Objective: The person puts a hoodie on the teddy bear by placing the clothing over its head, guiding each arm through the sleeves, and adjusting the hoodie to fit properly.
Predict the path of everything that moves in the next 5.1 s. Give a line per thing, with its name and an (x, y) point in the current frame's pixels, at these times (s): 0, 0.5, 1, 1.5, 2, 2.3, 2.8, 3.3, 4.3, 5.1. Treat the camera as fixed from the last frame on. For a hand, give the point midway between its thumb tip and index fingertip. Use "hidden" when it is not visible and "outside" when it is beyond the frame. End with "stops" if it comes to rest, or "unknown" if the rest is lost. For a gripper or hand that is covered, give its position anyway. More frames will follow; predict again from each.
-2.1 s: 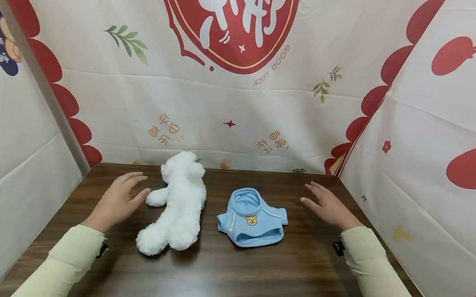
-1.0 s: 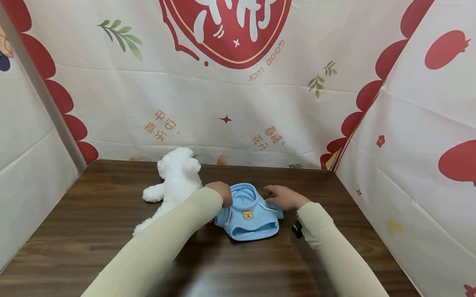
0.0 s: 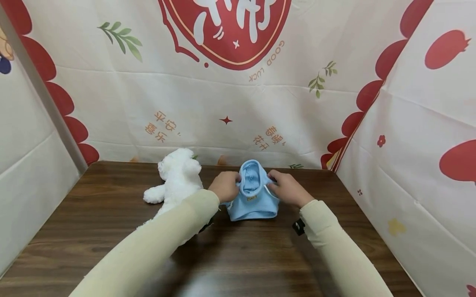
white teddy bear: (178, 191) (178, 191) (178, 191) (178, 191) (178, 191) (183, 199) (210, 215) (227, 234) (225, 231) (215, 230)
light blue toy hoodie: (252, 194) (247, 171) (206, 154) (154, 160) (171, 175) (185, 173) (207, 188) (221, 203) (219, 192) (217, 147)
left hand: (247, 183) (237, 161) (193, 141) (140, 146) (161, 177) (171, 179) (192, 193) (205, 206) (202, 186) (202, 141)
right hand: (274, 183) (274, 161) (236, 143) (182, 149) (199, 161) (214, 168) (236, 184) (250, 198) (251, 188) (248, 142)

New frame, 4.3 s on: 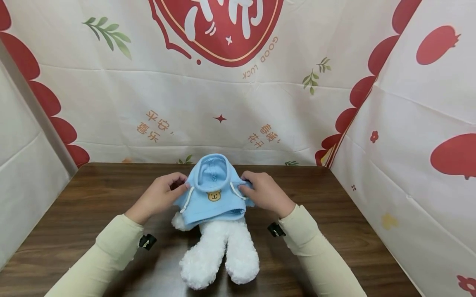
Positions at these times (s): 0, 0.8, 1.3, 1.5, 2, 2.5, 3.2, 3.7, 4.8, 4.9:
white teddy bear: (221, 231) (211, 230) (211, 230) (211, 230) (211, 230) (214, 231) (214, 232) (218, 231) (224, 226) (223, 223)
light blue toy hoodie: (214, 192) (211, 146) (206, 160) (206, 169) (207, 168) (206, 170) (207, 173) stops
left hand: (196, 186) (196, 141) (194, 158) (192, 168) (198, 183) (204, 188) (200, 191) (202, 195) stops
right hand: (247, 187) (242, 140) (233, 156) (234, 167) (229, 187) (232, 177) (224, 178) (228, 181) (239, 187) (238, 186)

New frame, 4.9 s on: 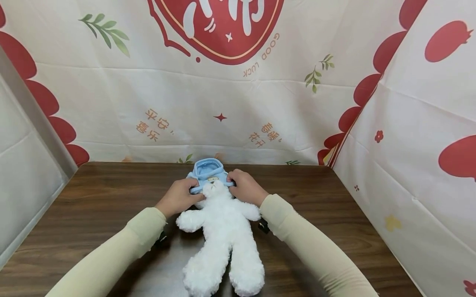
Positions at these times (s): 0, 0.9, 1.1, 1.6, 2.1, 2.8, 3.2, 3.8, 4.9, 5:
light blue toy hoodie: (208, 175) (218, 177) (218, 179) (217, 184) (218, 181) (216, 189) (217, 202) (218, 200) (224, 193) (224, 193)
left hand: (205, 196) (213, 196) (214, 197) (210, 206) (218, 201) (220, 220) (217, 225) (218, 217) (233, 214) (233, 214)
right hand: (238, 187) (240, 195) (240, 197) (242, 201) (240, 200) (236, 216) (237, 224) (235, 216) (257, 212) (256, 215)

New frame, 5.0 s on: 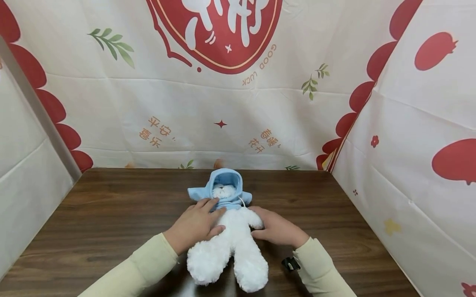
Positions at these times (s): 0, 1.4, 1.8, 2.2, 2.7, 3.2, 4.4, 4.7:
white teddy bear: (231, 229) (234, 234) (237, 228) (219, 225) (216, 225) stops
light blue toy hoodie: (224, 196) (223, 183) (222, 179) (206, 184) (201, 185) (205, 182) (213, 178) (215, 179)
right hand: (256, 218) (255, 216) (254, 205) (230, 215) (228, 213) (229, 200) (227, 200) (225, 201)

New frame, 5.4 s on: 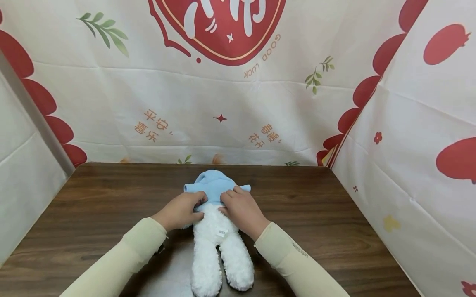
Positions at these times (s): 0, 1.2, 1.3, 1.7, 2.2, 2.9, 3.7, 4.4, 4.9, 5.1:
light blue toy hoodie: (215, 187) (218, 193) (218, 194) (220, 197) (219, 198) (219, 199) (219, 199) (219, 199) (220, 202) (219, 204)
left hand: (212, 210) (218, 219) (217, 219) (218, 219) (222, 216) (223, 214) (224, 213) (223, 215) (218, 220) (218, 221)
right hand: (230, 208) (235, 212) (238, 213) (241, 216) (231, 207) (233, 214) (231, 204) (234, 212) (238, 215) (236, 215)

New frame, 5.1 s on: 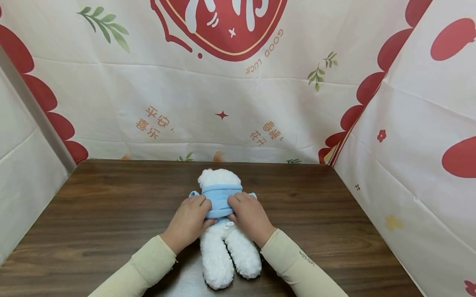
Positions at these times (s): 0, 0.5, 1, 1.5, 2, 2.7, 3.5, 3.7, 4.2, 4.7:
white teddy bear: (222, 224) (222, 224) (221, 222) (220, 220) (222, 220) (223, 223) (227, 208) (227, 207) (226, 205) (223, 205)
light blue toy hoodie: (220, 202) (220, 203) (220, 199) (218, 195) (221, 195) (221, 197) (229, 186) (228, 186) (225, 190) (222, 191)
left hand: (219, 218) (221, 218) (208, 214) (202, 208) (208, 209) (215, 217) (225, 204) (224, 205) (222, 208) (220, 216)
right hand: (238, 213) (235, 213) (247, 207) (248, 204) (248, 206) (243, 211) (243, 207) (240, 207) (244, 209) (244, 216)

